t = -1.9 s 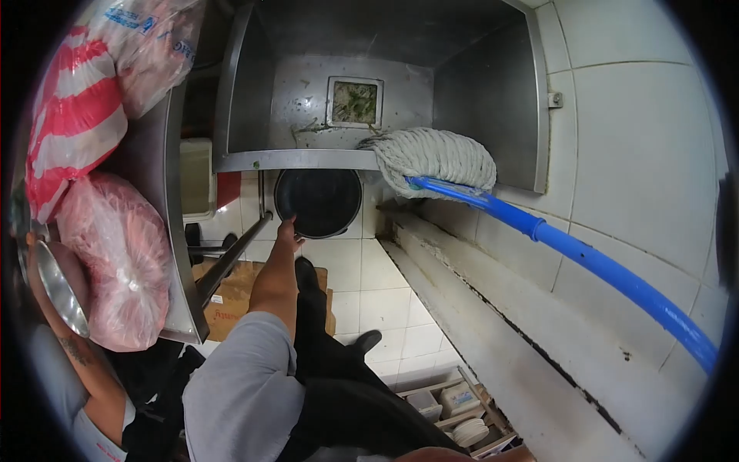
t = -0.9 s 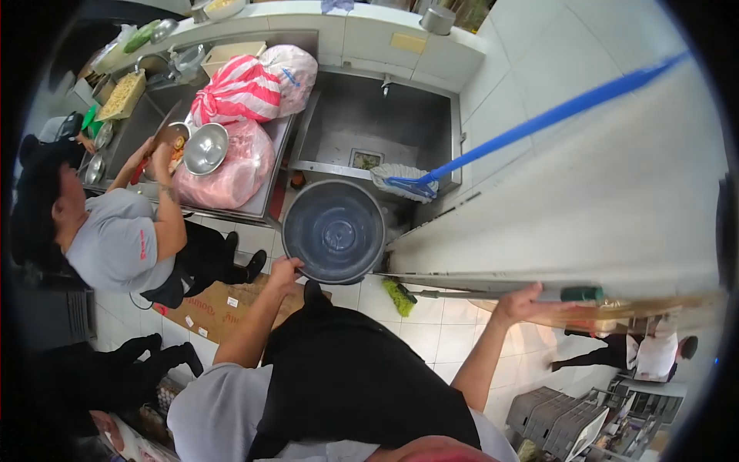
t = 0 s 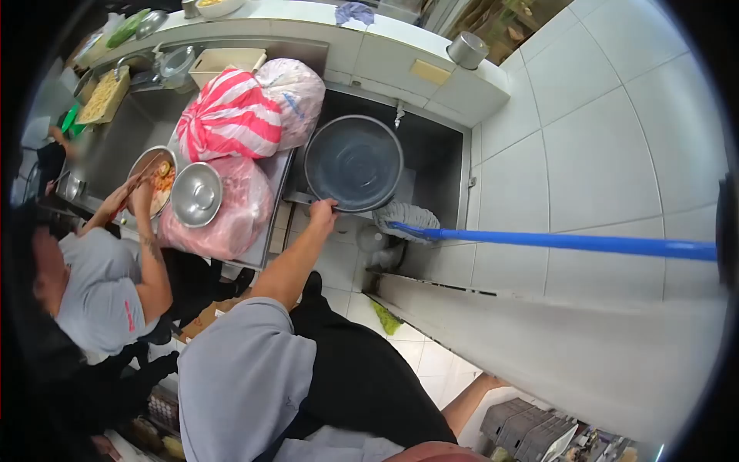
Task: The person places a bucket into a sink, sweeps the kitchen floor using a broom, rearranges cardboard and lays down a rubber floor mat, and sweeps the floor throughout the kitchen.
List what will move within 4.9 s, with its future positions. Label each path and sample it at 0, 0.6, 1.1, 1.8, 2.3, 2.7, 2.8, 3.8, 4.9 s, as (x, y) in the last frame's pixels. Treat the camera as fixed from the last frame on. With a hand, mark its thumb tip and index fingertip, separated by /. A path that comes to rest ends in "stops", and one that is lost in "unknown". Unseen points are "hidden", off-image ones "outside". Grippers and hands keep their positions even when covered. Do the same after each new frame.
broom with gray handle and green bristles: (387, 318) (387, 298) (463, 365) outside outside outside outside outside outside
left hand: (334, 197)/(330, 193) (338, 166)/(335, 167) (339, 287)/(335, 279) (356, 396)/(354, 391) outside unknown
right hand: (523, 356)/(537, 353) (520, 350)/(533, 352) (515, 377)/(520, 368) outside outside outside outside outside outside

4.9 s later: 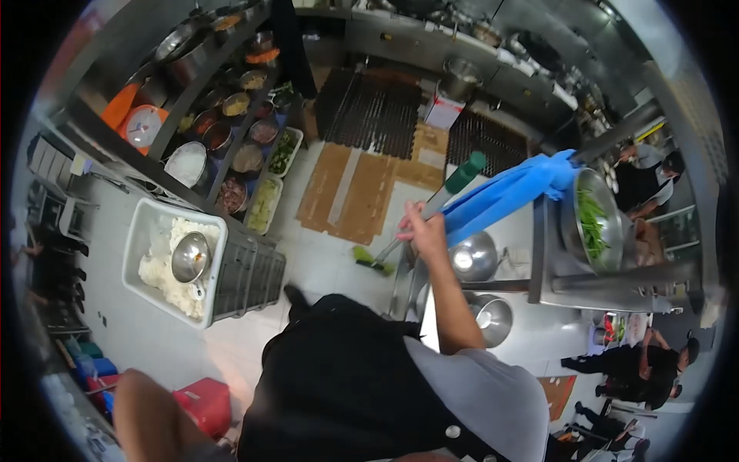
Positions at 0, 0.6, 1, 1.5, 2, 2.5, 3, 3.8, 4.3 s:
broom with gray handle and green bristles: (410, 225) (408, 110) (434, 66) (479, 39) (483, 54) (527, 87) (545, 136) (586, 192) (603, 176)
right hand: (408, 200)/(405, 213) (432, 93)/(426, 110) (451, 64)/(444, 72) (493, 39)/(490, 48) (500, 20)/(493, 29) (551, 58)/(542, 65) (583, 105)/(574, 111) (603, 171)/(602, 171) (634, 143)/(631, 149)

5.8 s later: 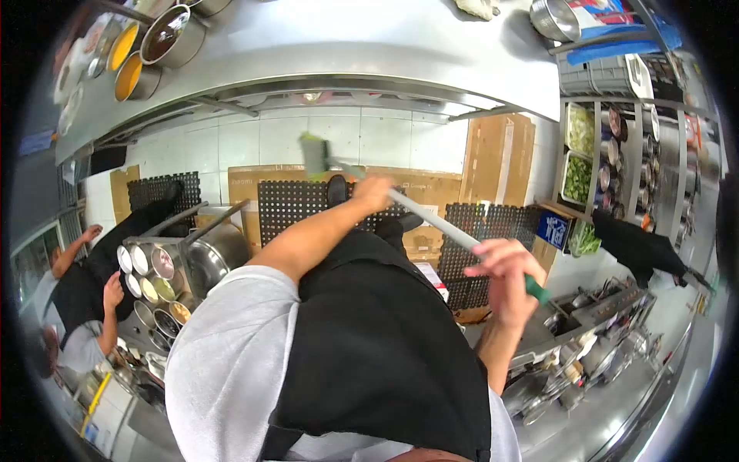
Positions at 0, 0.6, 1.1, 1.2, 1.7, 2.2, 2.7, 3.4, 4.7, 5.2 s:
broom with gray handle and green bristles: (410, 206) (338, 186) (428, 227) (420, 224) (422, 228) (388, 70) (528, 157) (614, 174) (561, 85) (561, 85)
left hand: (386, 197)/(385, 189) (352, 175)/(348, 166) (466, 221)/(461, 215) (465, 223)/(458, 217) (461, 229)/(453, 221) (471, 137)/(450, 143) (577, 225)/(571, 214) (521, 189)/(515, 174) (499, 173)/(494, 166) (514, 208)/(512, 204)
right hand: (504, 259)/(492, 266) (467, 275)/(464, 276) (565, 337)/(559, 337) (571, 336)/(565, 336) (563, 320)/(561, 319) (551, 297)/(573, 279) (611, 240)/(617, 232) (666, 202)/(659, 199) (558, 176)/(555, 174) (509, 241)/(503, 235)

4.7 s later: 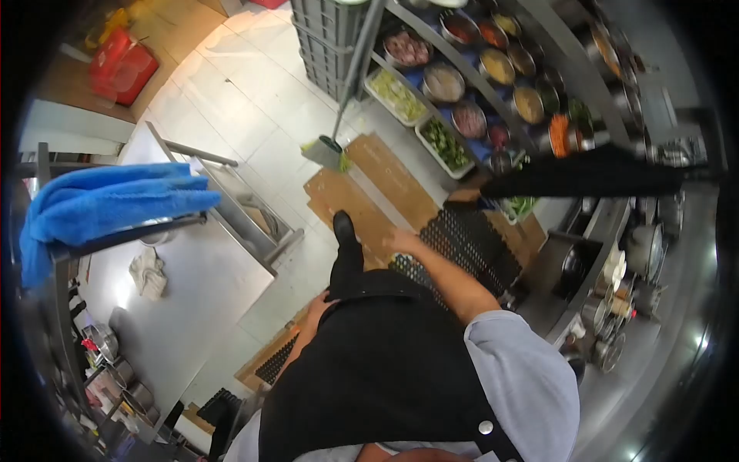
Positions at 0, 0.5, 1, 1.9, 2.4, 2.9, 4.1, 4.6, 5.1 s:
broom with gray handle and green bristles: (352, 81) (352, 81) (352, 81) (352, 81) (352, 81) (352, 81) (352, 81) (358, 95) (297, 95)
flattened cardboard TV box with white stripe: (369, 194) (369, 194) (369, 194) (375, 204) (378, 210) (373, 209) stops
left hand: (333, 296)/(330, 286) (356, 333)/(355, 325) (330, 334)/(335, 330) (339, 214)/(335, 215) (337, 215)/(341, 213) (338, 221)/(340, 219) (354, 187)/(346, 178) (365, 111)/(360, 102) (305, 106)/(303, 107)
right hand: (383, 237)/(385, 230) (392, 340)/(387, 334) (364, 371)/(358, 367) (409, 294)/(418, 294) (382, 274)/(403, 269) (386, 270)/(403, 265) (358, 247)/(359, 239) (360, 252)/(361, 245) (363, 256)/(364, 249)

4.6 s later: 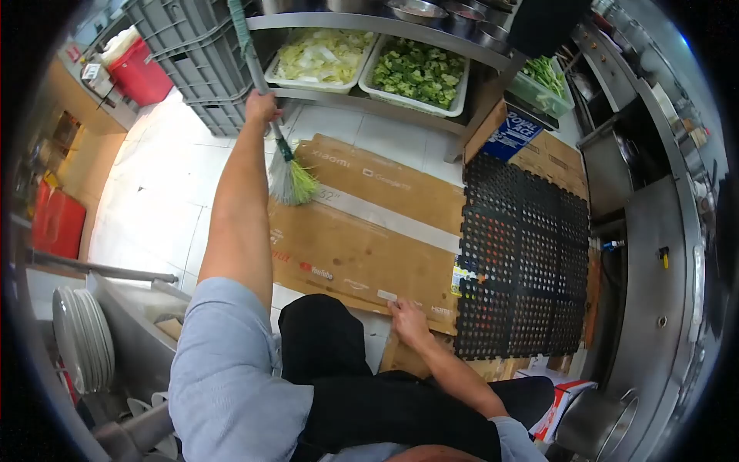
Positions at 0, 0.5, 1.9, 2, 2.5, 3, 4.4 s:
broom with gray handle and green bristles: (261, 88) (180, 131) (296, 127) stops
flattened cardboard TV box with white stripe: (367, 229) (369, 229) (394, 232) (397, 237) (376, 235) (376, 243) (412, 237)
black perforated rubber floor mat: (523, 256) (523, 256) (523, 256) (523, 256) (523, 256) (523, 262) (559, 284)
left hand: (274, 89)/(263, 88) (200, 141)/(201, 147) (365, 180)/(371, 157) (381, 202)/(374, 168) (350, 214)/(326, 193) (297, 234)/(283, 220) (462, 210)/(460, 206)
right hand: (395, 312)/(389, 300) (403, 315)/(398, 302) (444, 332)/(463, 302) (450, 334)/(469, 308) (445, 337)/(468, 311) (483, 333)/(491, 319) (487, 335)/(490, 325)

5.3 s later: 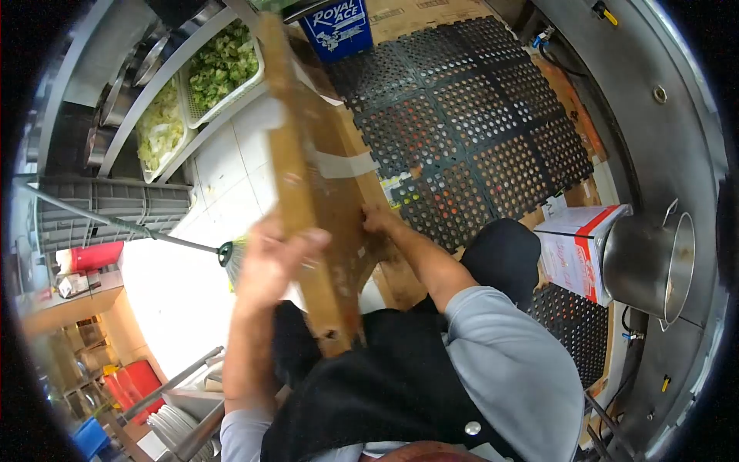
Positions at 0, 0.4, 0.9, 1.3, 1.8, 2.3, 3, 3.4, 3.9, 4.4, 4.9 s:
flattened cardboard TV box with white stripe: (323, 191) (378, 171) (385, 174) (407, 159) (419, 150) (320, 187) hidden hidden hidden (294, 206) (305, 203)
left hand: (316, 229)/(315, 219) (400, 207)/(399, 194) (460, 186)/(463, 179) (346, 180)/(339, 175) (369, 193)/(379, 191) (274, 172)/(297, 159) unknown
right hand: (360, 219)/(365, 204) (366, 196)/(374, 191) (451, 197)/(454, 159) (491, 176)/(493, 129) (508, 157)/(506, 130) (344, 219)/(339, 193) (383, 182)/(378, 166) (381, 177)/(378, 167) (470, 218)/(484, 224) (417, 179)/(432, 155) (432, 186)/(445, 168)

